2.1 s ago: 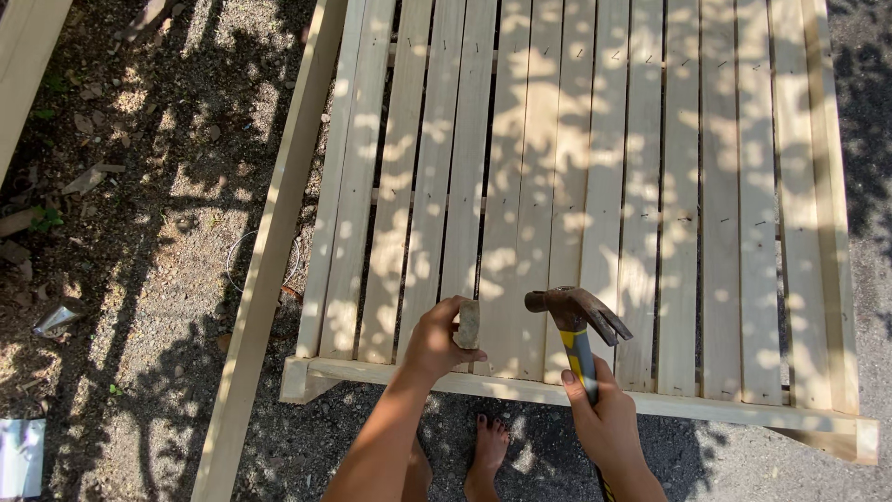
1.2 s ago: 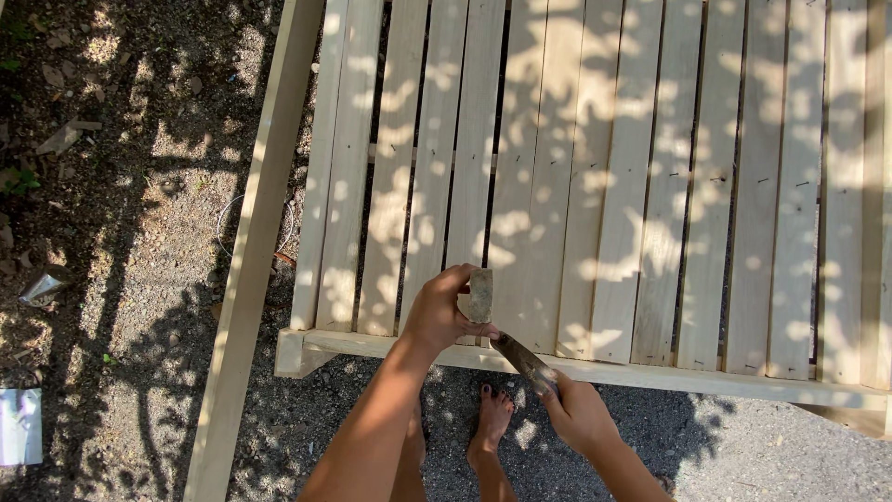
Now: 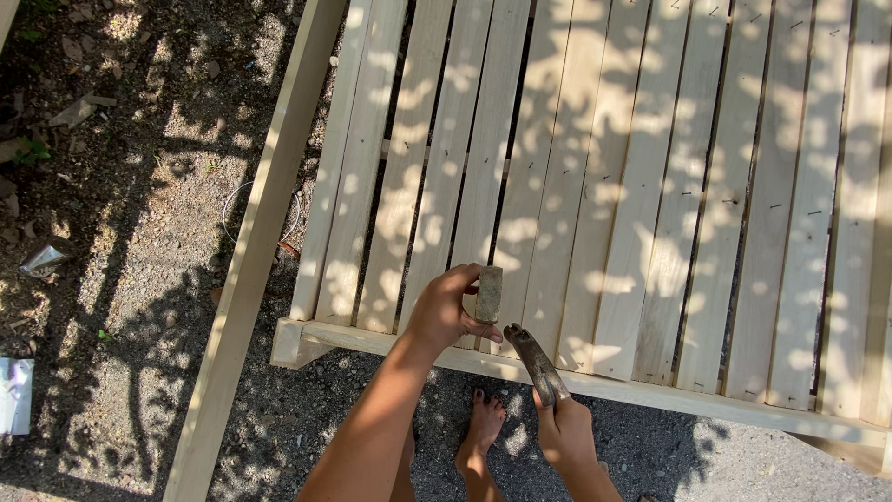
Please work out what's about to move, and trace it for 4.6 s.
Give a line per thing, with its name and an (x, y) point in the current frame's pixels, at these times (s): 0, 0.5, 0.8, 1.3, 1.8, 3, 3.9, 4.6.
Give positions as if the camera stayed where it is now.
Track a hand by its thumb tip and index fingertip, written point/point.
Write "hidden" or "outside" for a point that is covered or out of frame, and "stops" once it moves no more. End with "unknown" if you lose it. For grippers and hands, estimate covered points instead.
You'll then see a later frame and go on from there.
claw hammer with yellow and grey handle: (552, 400) (566, 379) (617, 398) (617, 355) (620, 341) (618, 342) (625, 346) (607, 357)
wooden wedge: (486, 296) (488, 298) (490, 297) (490, 292) (493, 283) (490, 270) (483, 279) (459, 319)
left hand: (504, 341)/(497, 278) (504, 340)/(495, 276) (491, 335)/(496, 269) (491, 326)/(494, 267) (484, 313)/(493, 256) (486, 310)/(483, 239) (486, 315)/(487, 256) (475, 331)/(474, 290)
right hand: (537, 393)/(541, 409) (556, 371)/(554, 399) (572, 376)/(572, 358) (561, 349)/(568, 341) (570, 348)/(576, 334) (566, 338)/(572, 333) (561, 335)/(585, 345) (586, 360)/(596, 375)

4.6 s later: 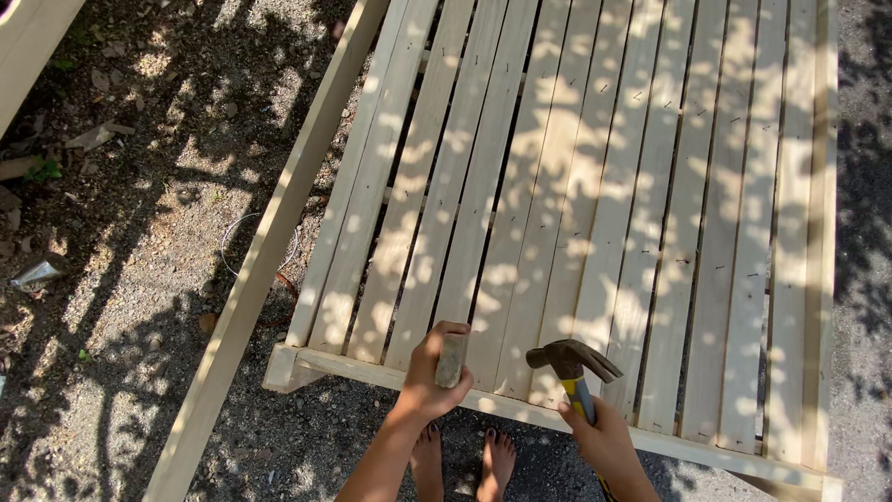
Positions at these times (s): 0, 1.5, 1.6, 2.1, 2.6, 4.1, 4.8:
claw hammer with yellow and grey handle: (581, 402) (603, 418) (602, 417) (615, 375) (610, 366) (591, 411) (591, 330)
wooden wedge: (450, 358) (454, 331) (470, 344) (480, 267) (501, 278) (500, 331) (491, 275)
left hand: (464, 369)/(465, 333) (449, 342)/(438, 301) (470, 360)/(466, 319) (488, 283)/(472, 247) (510, 297)/(503, 266) (500, 346)/(485, 310) (497, 286)/(476, 251)
right hand: (562, 404)/(571, 419) (567, 409)/(574, 412) (567, 407)/(574, 412) (579, 376)/(586, 376) (577, 368)/(581, 368) (568, 407)/(569, 421) (570, 333)/(576, 326)

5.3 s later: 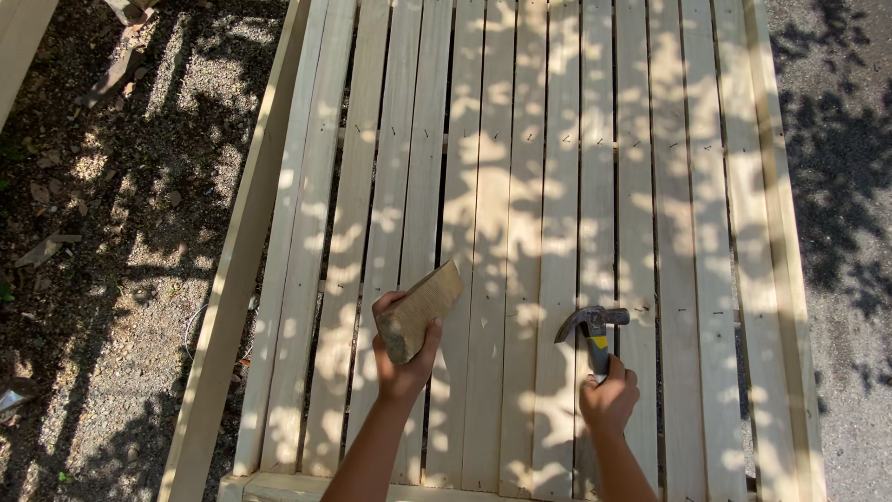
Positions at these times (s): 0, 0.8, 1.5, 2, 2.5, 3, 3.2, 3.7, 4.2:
wooden wedge: (420, 310) (503, 321) (486, 313) (492, 297) (471, 255) (456, 237) (466, 238) (489, 273) (489, 338)
left hand: (438, 321)/(411, 295) (484, 353)/(496, 317) (485, 257)/(501, 281) (487, 235)/(509, 266) (475, 273)/(476, 197) (477, 237)/(477, 219) (488, 232)/(486, 217) (500, 297)/(501, 257) (494, 366)/(501, 333)
right hand: (593, 369)/(611, 343) (514, 314)/(506, 298) (486, 294)/(488, 288) (487, 271)/(476, 291) (472, 230)/(468, 247) (450, 227)/(469, 218) (471, 230)/(482, 218) (492, 291)/(503, 270) (493, 389)/(505, 365)

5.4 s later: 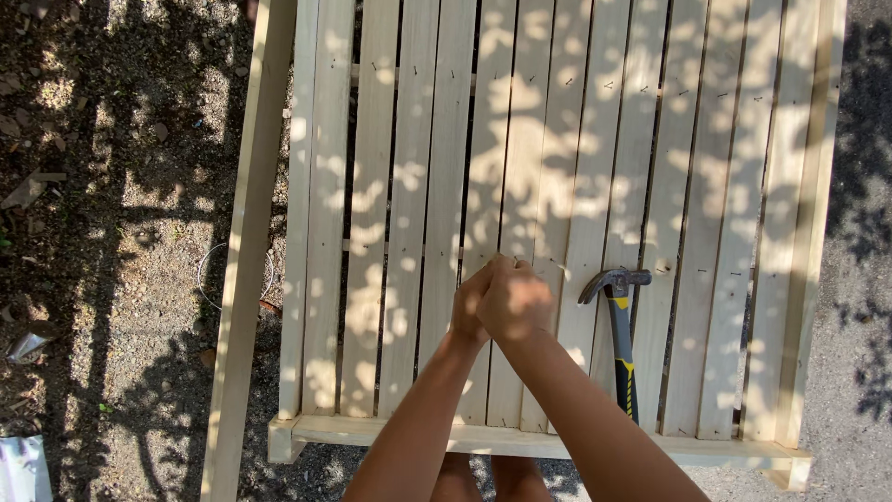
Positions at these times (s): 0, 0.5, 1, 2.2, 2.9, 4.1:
claw hammer with yellow and grey handle: (622, 339) (622, 339) (622, 339) (622, 339) (632, 347) (613, 360)
wooden wedge: (505, 279) (506, 294) (511, 303) (522, 289) (507, 278) (487, 251)
left hand: (517, 279)/(517, 265) (505, 246)/(511, 288) (519, 251)/(522, 274) (525, 311)/(527, 252) (522, 289)/(515, 260) (511, 271)/(503, 241)
right hand: (499, 277)/(502, 271) (514, 276)/(527, 271) (513, 277)/(499, 305) (543, 266)/(524, 282) (608, 354)/(611, 353) (583, 342)/(584, 345)

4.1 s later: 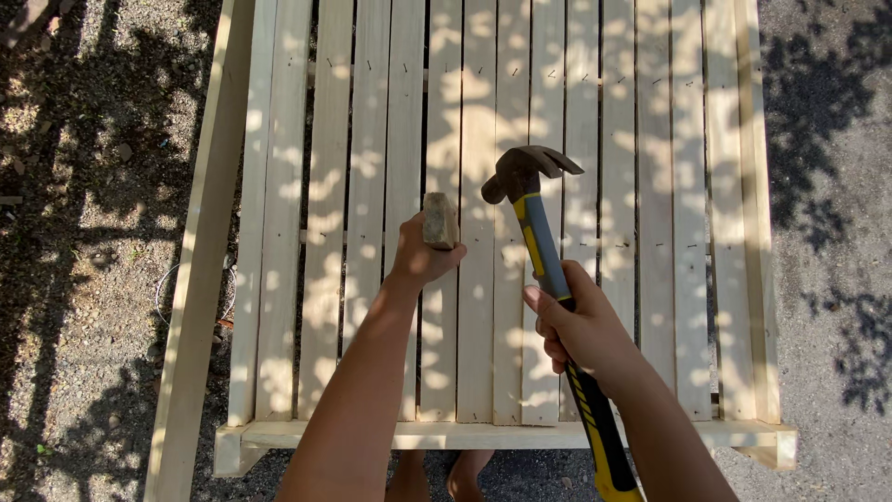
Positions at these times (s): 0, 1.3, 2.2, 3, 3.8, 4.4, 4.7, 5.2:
claw hammer with yellow and grey handle: (553, 279) (520, 227) (536, 246) (551, 341) (558, 406) (545, 400) (571, 406) (564, 418)
wooden wedge: (440, 224) (442, 264) (445, 284) (454, 291) (464, 299) (443, 301) stops
left hand: (466, 243)/(456, 215) (458, 283)/(453, 244) (457, 300)/(451, 264) (471, 303)/(459, 270) (486, 313)/(470, 265) (429, 315)/(418, 269) (393, 352)/(388, 328) (421, 407)/(374, 389)
right hand: (534, 288)/(538, 298) (479, 242)/(499, 251) (505, 236)/(522, 249) (534, 368)/(543, 352) (542, 421)/(550, 428) (533, 408)/(543, 409) (550, 419)/(551, 424) (550, 438)/(553, 434)

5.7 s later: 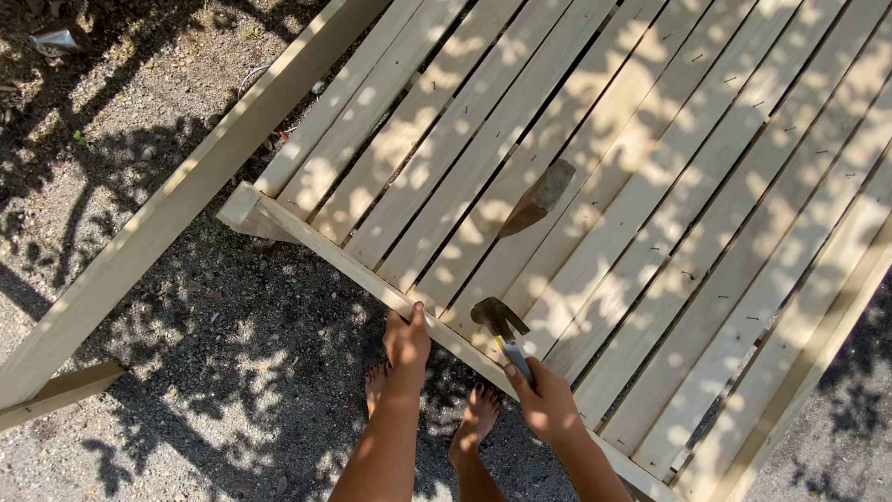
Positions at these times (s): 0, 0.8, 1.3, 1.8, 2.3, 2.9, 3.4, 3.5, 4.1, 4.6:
claw hammer with yellow and grey handle: (519, 363) (641, 235) (659, 201) (651, 191) (527, 309) (538, 325) (512, 316) (508, 302) (516, 315) (514, 318)
left hand: (422, 298)/(392, 307) (470, 231)/(429, 197) (531, 223)/(488, 185) (525, 206)/(495, 175) (415, 292)/(396, 286) (420, 289)/(402, 288) stops
right hand: (510, 366)/(519, 381) (632, 240)/(633, 262) (657, 213)/(656, 230) (648, 207)/(634, 216) (523, 323)/(528, 319) (527, 335)/(526, 328) (496, 320)/(502, 308) (499, 308)/(511, 311) (506, 323)/(511, 314) (502, 324)/(515, 321)

